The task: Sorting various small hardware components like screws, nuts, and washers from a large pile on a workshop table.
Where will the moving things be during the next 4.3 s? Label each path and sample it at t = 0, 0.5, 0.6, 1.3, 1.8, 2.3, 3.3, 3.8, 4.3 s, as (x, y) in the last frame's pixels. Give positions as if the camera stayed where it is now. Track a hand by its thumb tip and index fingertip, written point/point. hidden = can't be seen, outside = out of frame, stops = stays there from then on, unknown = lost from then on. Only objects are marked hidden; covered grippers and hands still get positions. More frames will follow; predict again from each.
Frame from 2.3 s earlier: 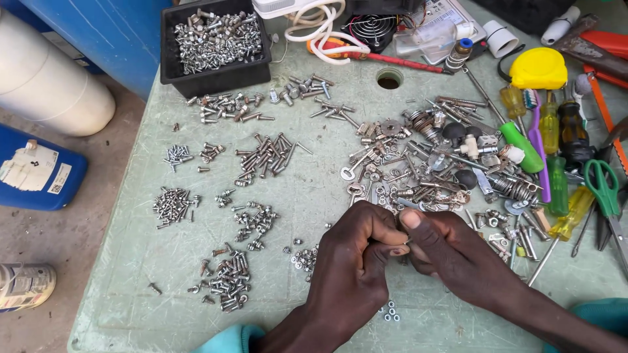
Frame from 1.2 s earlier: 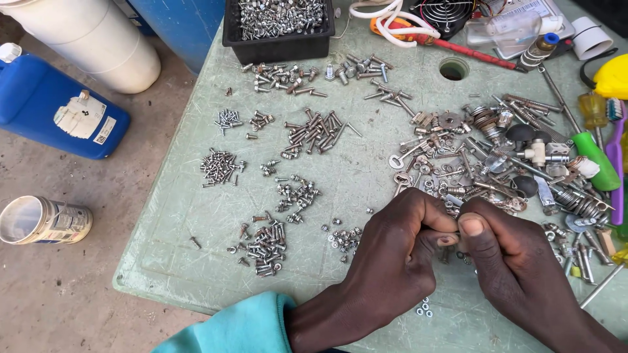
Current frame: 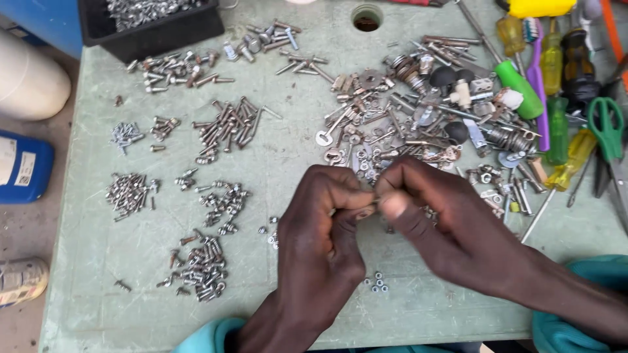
small silver screw with nut: (376, 202) (384, 208) (381, 205) (387, 207) (386, 210) (395, 219) (378, 202) (374, 200) (361, 201)
left hand: (352, 208)/(364, 203) (359, 203)/(368, 212) (357, 203)/(366, 210) (367, 205)/(374, 216) (364, 206)/(371, 216) (370, 213)/(381, 223) (357, 203)/(362, 202) (350, 205)/(359, 202) (339, 206)/(345, 206)
right hand: (385, 200)/(390, 213) (396, 200)/(397, 223) (398, 204)/(394, 215) (407, 211)/(405, 219) (403, 212)/(395, 221) (402, 206)/(407, 224) (496, 146)/(456, 139) (470, 147)/(463, 142) (420, 254)/(415, 249)

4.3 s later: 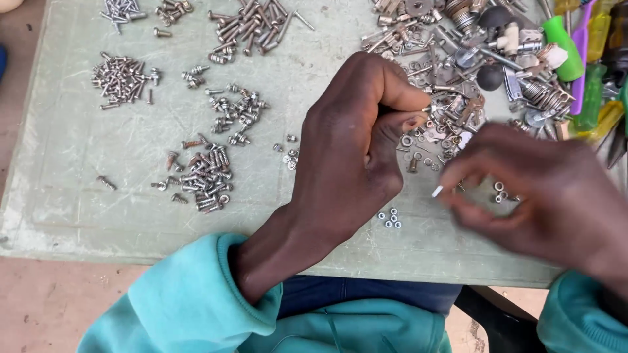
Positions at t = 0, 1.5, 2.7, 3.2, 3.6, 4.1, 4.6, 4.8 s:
small silver screw with nut: (431, 108) (433, 111) (437, 209) (329, 143) (265, 104) (203, 66) stops
small silver hex nut: (438, 191) (407, 221) stops
left hand: (397, 117)/(414, 110) (408, 119)/(414, 110) (389, 223)/(424, 202) (207, 88)/(213, 78) (173, 106)/(207, 76) (237, 83)/(253, 75) (346, 194)/(352, 201) (342, 178)/(346, 189)
right hand: (447, 197)/(447, 189) (427, 215)/(419, 205) (444, 179)/(451, 231) (506, 147)/(483, 168) (509, 151)/(486, 169) (613, 130)/(599, 123) (530, 104)/(485, 93) (537, 82)/(500, 63)

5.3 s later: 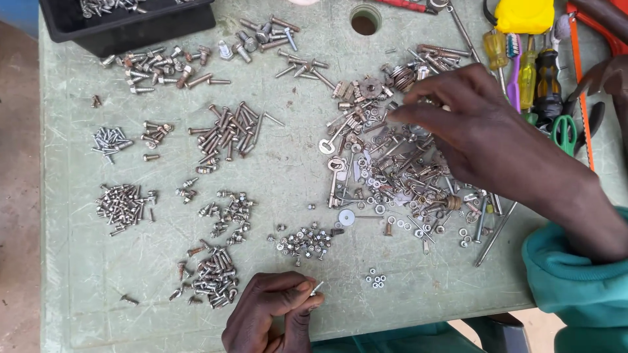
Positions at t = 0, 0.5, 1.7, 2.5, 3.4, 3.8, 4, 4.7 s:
thin silver machine screw: (317, 288) (314, 288) (372, 264) (419, 272) (419, 290) (408, 287) (405, 287) hidden
small metal nut: hidden hidden (458, 216) (423, 267) (422, 289) (411, 286) hidden hidden
left hand: (307, 288)/(314, 290) (306, 286)/(311, 287) (366, 265)/(365, 264) (395, 270)/(410, 273) (396, 293)/(417, 291) (385, 294)/(404, 290) (387, 288)/(406, 290) (381, 283)/(399, 288)
right hand: (446, 136)/(390, 121) (381, 132)/(353, 119) (455, 236)/(461, 208) (421, 281)/(425, 260) (431, 280)/(423, 297) (424, 299)/(403, 283) (415, 283)/(410, 285) (409, 278)/(403, 287)

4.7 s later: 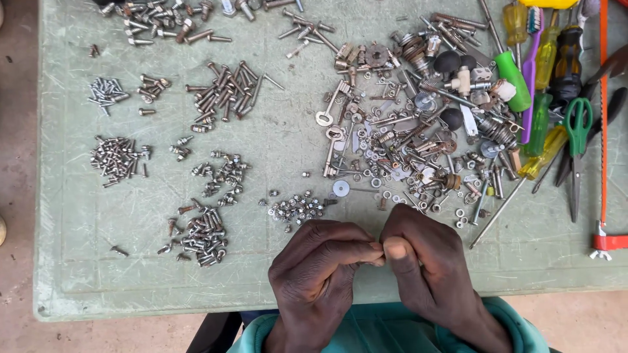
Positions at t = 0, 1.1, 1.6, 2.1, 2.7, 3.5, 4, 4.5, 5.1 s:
thin silver machine screw: hidden (388, 257) hidden hidden (342, 267) (314, 300) (306, 308) (301, 235) (236, 181)
small metal nut: hidden (389, 257) hidden hidden (343, 266) hidden hidden (301, 235) (236, 180)
left hand: (363, 244)/(380, 251) (358, 253)/(382, 260) (358, 243)/(373, 255) (354, 252)/(371, 261) (318, 256)/(336, 260) (273, 307)/(313, 295) (270, 319)/(302, 306) (237, 297)/(245, 291) (192, 284)/(200, 285)
right hand: (392, 244)/(388, 257) (404, 267)/(389, 254) (385, 249)/(383, 253) (385, 260)/(380, 259) (357, 266)/(362, 258) (332, 273)/(357, 296) (326, 284)/(338, 295) (315, 244)/(312, 230) (235, 131)/(209, 120)

